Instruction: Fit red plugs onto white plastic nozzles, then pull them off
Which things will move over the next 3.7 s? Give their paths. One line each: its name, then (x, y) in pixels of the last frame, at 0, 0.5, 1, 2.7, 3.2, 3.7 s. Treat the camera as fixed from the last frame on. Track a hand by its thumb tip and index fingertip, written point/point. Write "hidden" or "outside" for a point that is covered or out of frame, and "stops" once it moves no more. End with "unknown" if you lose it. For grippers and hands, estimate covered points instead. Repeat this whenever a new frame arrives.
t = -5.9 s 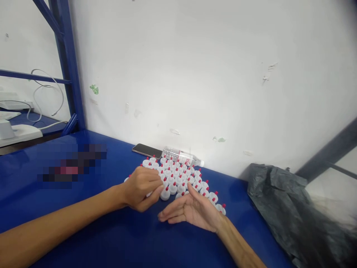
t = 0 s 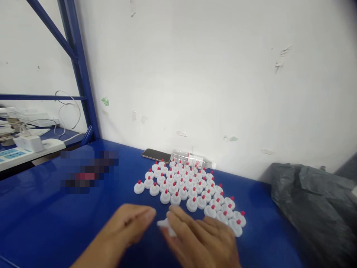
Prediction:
white plastic nozzle: (192, 204) (189, 211) (180, 221) stops
white plastic nozzle: hidden hidden hidden (202, 193) (187, 208) (187, 210)
right hand: (176, 222)/(174, 214) (187, 207)/(188, 208) (192, 202)/(191, 200) (197, 200)/(194, 189) (191, 202)/(188, 203) (200, 197)/(196, 196)

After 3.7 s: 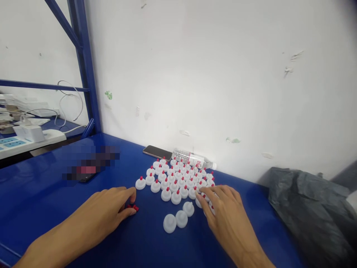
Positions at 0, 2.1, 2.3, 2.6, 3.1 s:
white plastic nozzle: hidden (206, 195) (202, 196) (199, 203) (198, 205)
small red plug: hidden hidden hidden (136, 200) (139, 191)
left hand: (133, 204)/(132, 208) (133, 189)/(124, 199) unknown
right hand: (202, 197)/(198, 195) (205, 197)/(198, 190) (201, 200)/(195, 195) (199, 204)/(195, 205) (208, 205)/(208, 199)

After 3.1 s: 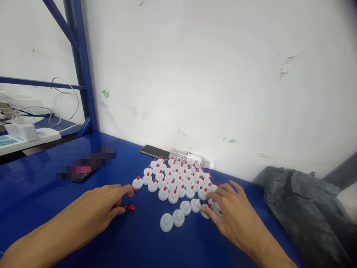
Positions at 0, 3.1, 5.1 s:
white plastic nozzle: hidden (206, 196) (193, 225)
left hand: (121, 205)/(132, 198) (148, 213)/(149, 221) unknown
right hand: (205, 204)/(205, 198) (206, 198)/(198, 193) (218, 192)/(215, 181)

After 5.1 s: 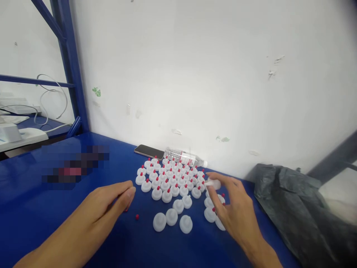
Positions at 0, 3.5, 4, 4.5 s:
white plastic nozzle: (214, 184) (194, 211) stops
white plastic nozzle: hidden (220, 215) (205, 227) (203, 225)
right hand: (210, 190)/(207, 179) (217, 216)/(205, 205) (214, 227)/(205, 225) (224, 228)/(218, 219)

